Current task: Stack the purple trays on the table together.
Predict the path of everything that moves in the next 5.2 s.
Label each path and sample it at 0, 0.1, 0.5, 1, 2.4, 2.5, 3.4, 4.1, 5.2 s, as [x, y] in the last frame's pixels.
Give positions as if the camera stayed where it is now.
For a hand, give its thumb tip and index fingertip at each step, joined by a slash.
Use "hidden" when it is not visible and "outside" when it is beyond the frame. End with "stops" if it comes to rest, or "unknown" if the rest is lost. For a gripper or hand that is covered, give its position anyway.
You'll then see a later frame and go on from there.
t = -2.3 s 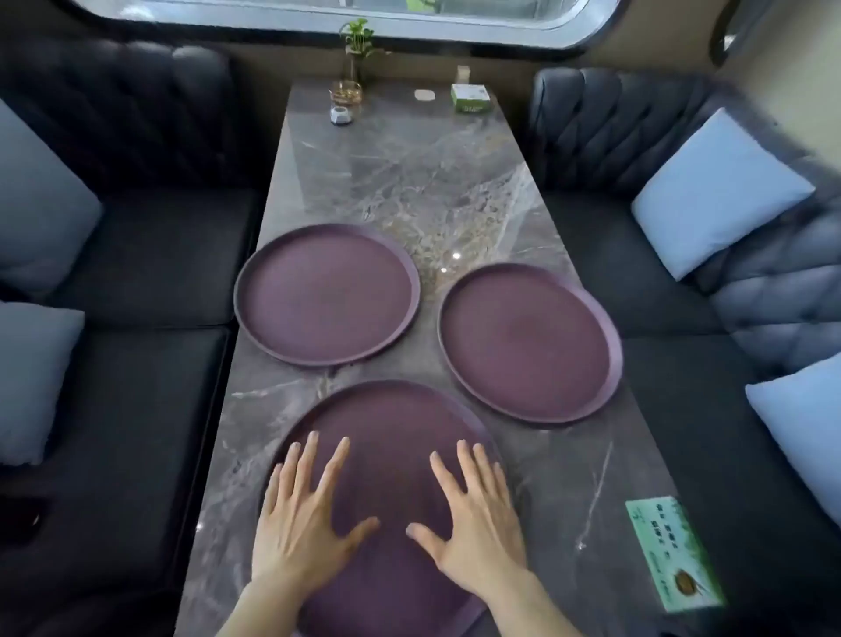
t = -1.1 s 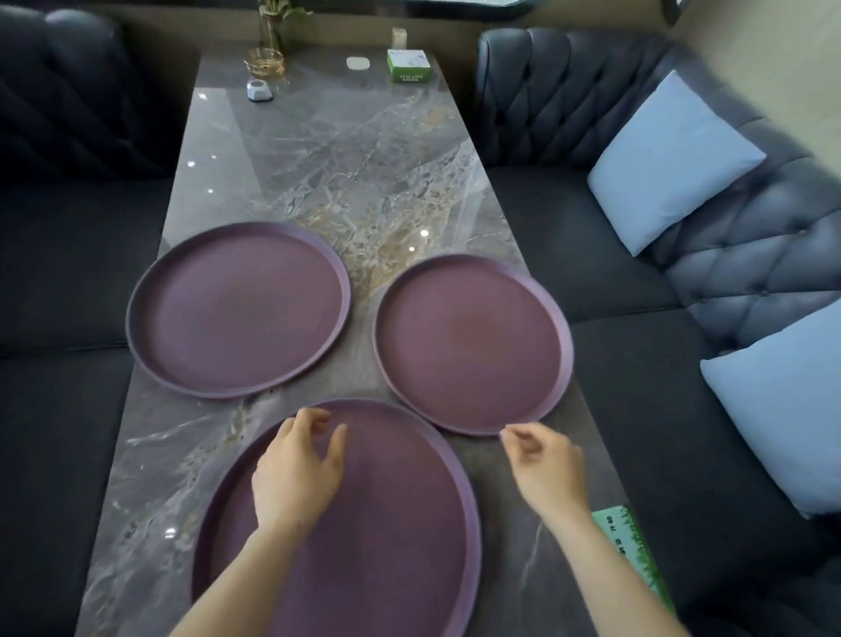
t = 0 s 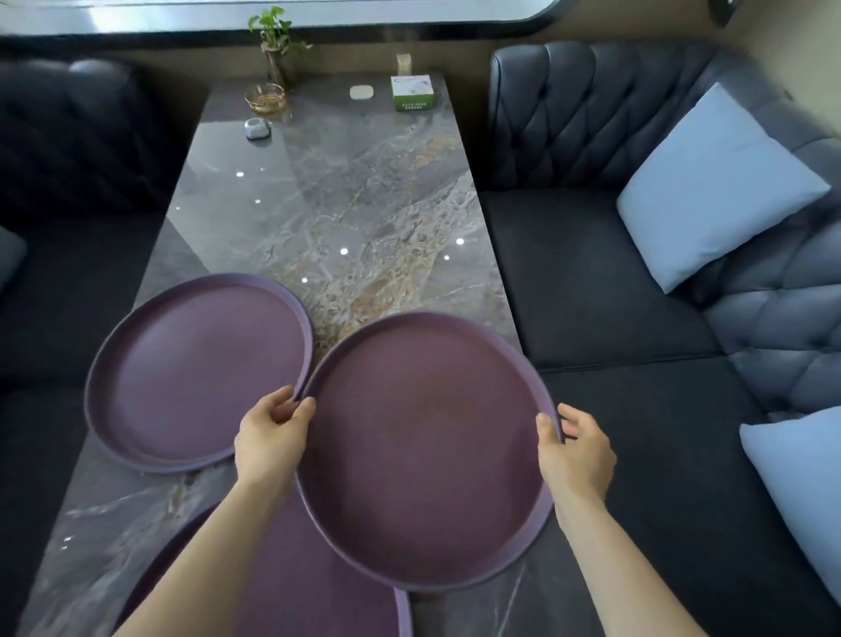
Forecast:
round purple tray: [427, 449] [402, 472] [292, 603] outside outside outside [309, 599] [296, 537] [296, 537]
round purple tray: [200, 372] [200, 372] [200, 372] [200, 372] [200, 372] [200, 372] [200, 372] [202, 373] [301, 542]
left hand: [310, 400]/[292, 388] [275, 423]/[265, 412] [139, 572]/[130, 560] outside/[101, 612] outside/[99, 620] outside/[99, 624] [150, 619]/[172, 566] [97, 391]/[64, 401] [167, 520]/[154, 495]
right hand: [544, 414]/[560, 405] [529, 433]/[544, 420] [429, 568]/[445, 540] [379, 632]/[412, 594] outside outside [404, 581]/[449, 543] [281, 353]/[321, 328] [412, 540]/[446, 523]

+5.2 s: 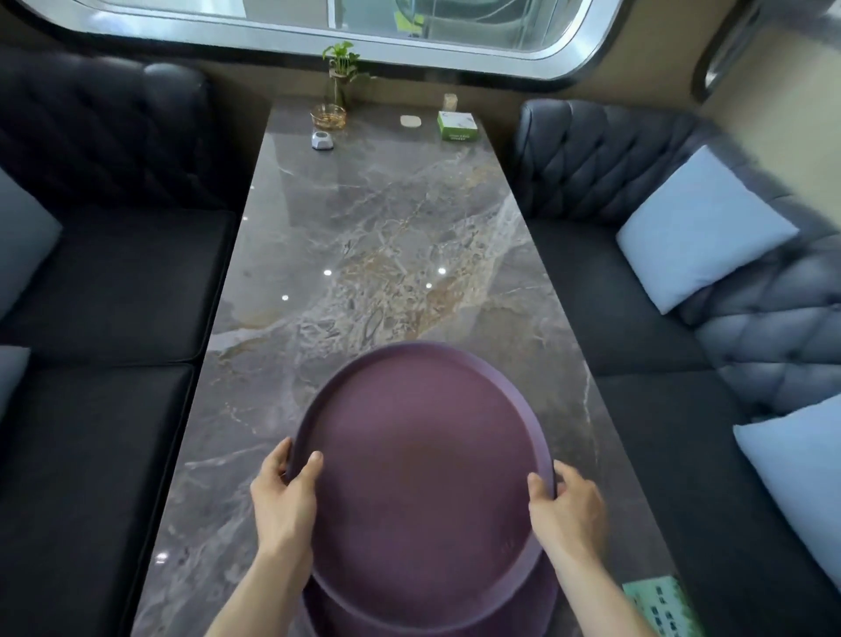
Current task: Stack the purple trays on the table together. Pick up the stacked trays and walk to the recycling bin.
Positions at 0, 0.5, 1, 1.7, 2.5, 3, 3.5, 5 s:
round purple tray: [422, 486] [432, 547] [431, 549] [429, 548] [353, 400] outside [678, 5] hidden
left hand: [320, 455]/[293, 438] [335, 530]/[299, 496] [313, 524]/[302, 496] [315, 521]/[301, 497] [186, 375]/[113, 308] unknown
right hand: [533, 475]/[553, 466] [546, 553]/[568, 530] [564, 555]/[562, 527] [551, 554]/[568, 525] [520, 335]/[556, 321] unknown

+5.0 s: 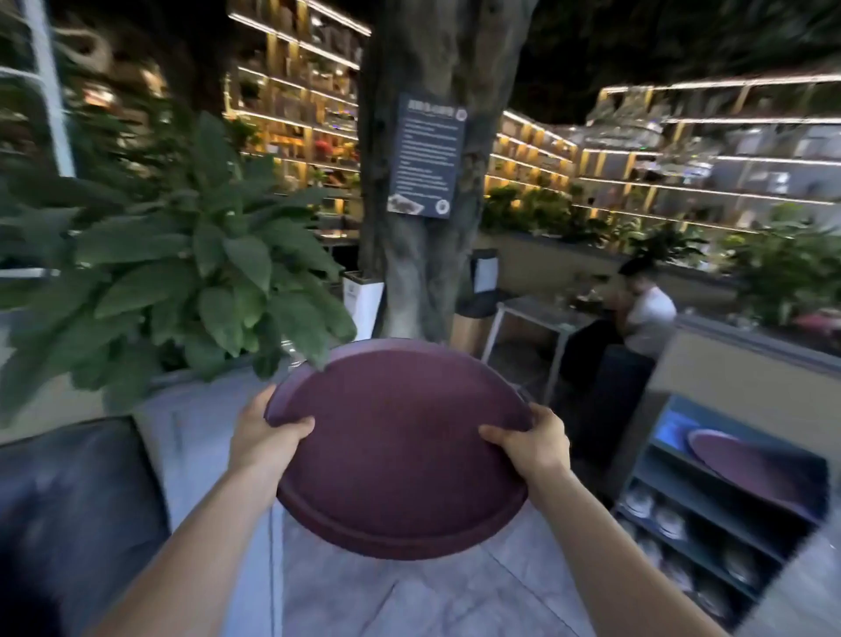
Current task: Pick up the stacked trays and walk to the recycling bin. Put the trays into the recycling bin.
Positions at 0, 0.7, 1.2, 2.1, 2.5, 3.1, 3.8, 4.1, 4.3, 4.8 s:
round purple tray: [401, 445] [824, 526] [816, 512] [754, 430] [764, 436] [746, 448] [740, 454] stops
left hand: [314, 422]/[293, 388] [717, 452]/[677, 409] [733, 455]/[701, 421] [709, 405]/[692, 387] [723, 416]/[698, 407] [707, 435]/[684, 426] [702, 442]/[681, 431] stops
right hand: [477, 429]/[510, 411] outside outside [809, 447]/[839, 460] [812, 449]/[838, 463] [793, 464]/[811, 472] [783, 473]/[799, 476] [785, 474]/[800, 471] [785, 475]/[799, 475] [784, 479]/[802, 481]

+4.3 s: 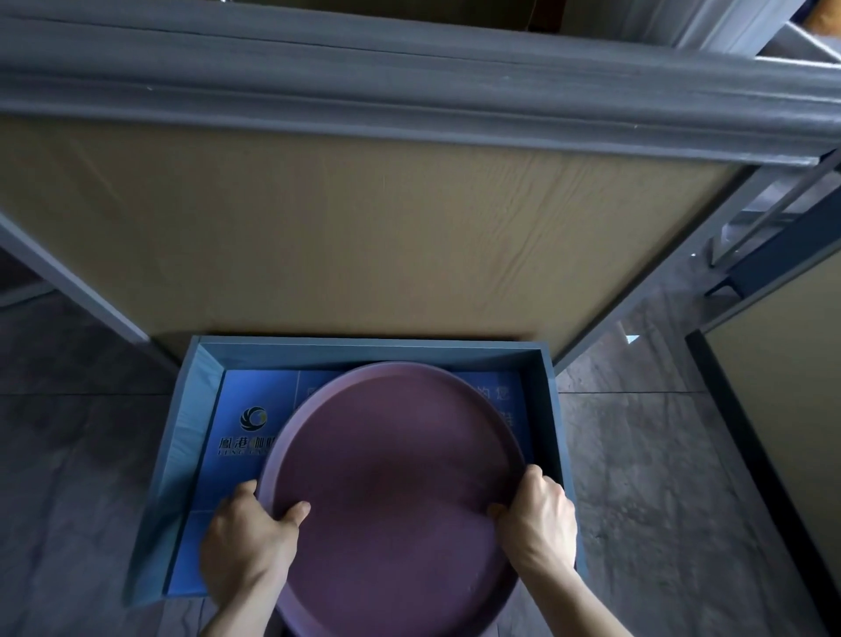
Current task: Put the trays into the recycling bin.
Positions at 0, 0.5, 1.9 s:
left hand: [308, 511]/[260, 504] [309, 507]/[258, 501] [414, 552]/[368, 439]
right hand: [494, 503]/[519, 491] [492, 507]/[525, 489] [431, 569]/[444, 439]

